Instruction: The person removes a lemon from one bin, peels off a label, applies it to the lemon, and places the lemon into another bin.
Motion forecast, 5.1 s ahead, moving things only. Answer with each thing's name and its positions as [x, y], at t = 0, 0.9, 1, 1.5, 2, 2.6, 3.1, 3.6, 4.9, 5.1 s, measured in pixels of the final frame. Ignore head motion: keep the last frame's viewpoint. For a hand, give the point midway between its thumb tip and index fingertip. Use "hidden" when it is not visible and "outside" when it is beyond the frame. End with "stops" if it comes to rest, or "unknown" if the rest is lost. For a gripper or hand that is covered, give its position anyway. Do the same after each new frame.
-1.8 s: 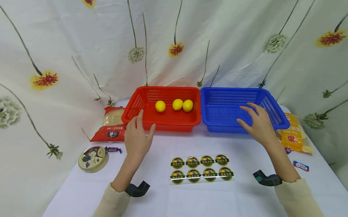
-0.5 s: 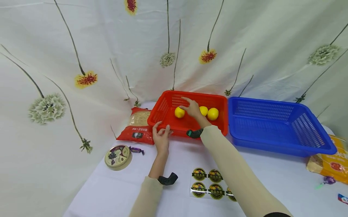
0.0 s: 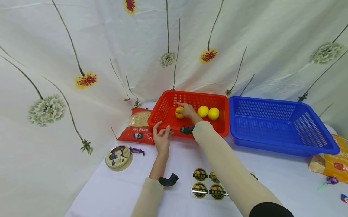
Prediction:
yellow lemon: [180, 112] [178, 111] [178, 108] [208, 120] [231, 160] [231, 162] [231, 158] stops
clear sheet of round labels: [215, 184] [215, 184] [215, 184] [215, 184] [215, 184] [215, 184] [215, 184] [230, 185] [233, 191] [233, 192]
left hand: [158, 124] [158, 124] [159, 124] [159, 123] [159, 123] [157, 123] [190, 159] [190, 167] stops
right hand: [170, 107] [169, 108] [169, 106] [202, 122] [224, 161] [224, 160] [227, 158] [232, 158] [198, 170] [198, 171]

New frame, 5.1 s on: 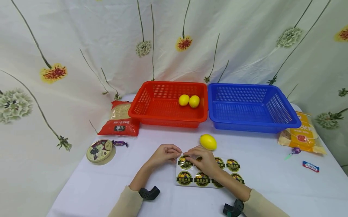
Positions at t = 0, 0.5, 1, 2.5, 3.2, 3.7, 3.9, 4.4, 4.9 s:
yellow lemon: [208, 142] [208, 142] [208, 142] [205, 149] stops
round black and gold fruit label: [185, 163] [186, 164] [205, 161] [207, 150] stops
left hand: [174, 154] [175, 156] [179, 145] [197, 149] [197, 148] [196, 148] [196, 148] [196, 149] [196, 145]
right hand: [178, 156] [180, 157] [201, 155] [200, 145] [199, 145] [199, 148] stops

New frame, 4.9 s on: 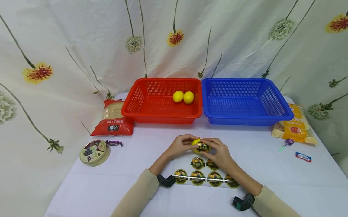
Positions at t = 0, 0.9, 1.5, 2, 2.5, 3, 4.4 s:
yellow lemon: [200, 145] [200, 146] [201, 146] [200, 145] [201, 146] [200, 147] [262, 103]
round black and gold fruit label: [202, 148] [201, 148] [201, 146] [200, 146] [200, 146] [200, 147] [263, 104]
left hand: [191, 142] [191, 143] [191, 141] [195, 146] [195, 146] [194, 147] [256, 102]
right hand: [194, 147] [196, 143] [198, 142] [198, 142] [216, 131] [259, 114] [261, 114]

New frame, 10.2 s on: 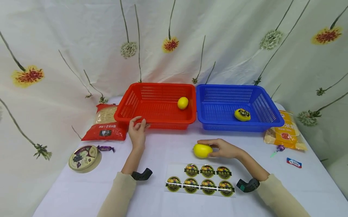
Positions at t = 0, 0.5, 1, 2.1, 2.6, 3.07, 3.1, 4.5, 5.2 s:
round black and gold fruit label: [191, 170] [191, 170] [191, 170] [193, 169] [194, 170] [199, 168] [201, 167] [205, 150] [205, 150]
left hand: [136, 119] [168, 151] [170, 163] [174, 163] [174, 162] [171, 159] [171, 158] [196, 150] [196, 150]
right hand: [196, 149] [201, 145] [194, 163] [188, 164] [189, 165] [195, 162] [196, 161] [198, 145] [197, 150]

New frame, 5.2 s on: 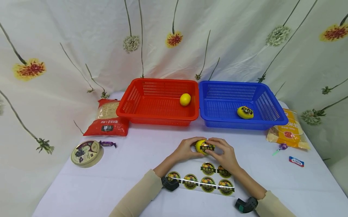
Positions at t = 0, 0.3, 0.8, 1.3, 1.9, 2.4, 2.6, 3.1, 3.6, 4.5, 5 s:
yellow lemon: [203, 147] [203, 147] [204, 147] [205, 147] [205, 147] [205, 148] [205, 148] [205, 148] [205, 145] [234, 96] [228, 107]
round black and gold fruit label: [207, 148] [206, 148] [207, 149] [206, 150] [205, 147] [204, 148] [205, 149] [204, 149] [206, 146] [234, 95] [228, 106]
left hand: [198, 147] [198, 148] [197, 144] [196, 145] [198, 146] [200, 149] [199, 149] [199, 149] [201, 146] [229, 95] [223, 105]
right hand: [199, 147] [200, 148] [199, 149] [201, 145] [202, 144] [202, 145] [203, 145] [247, 123] [256, 118] stops

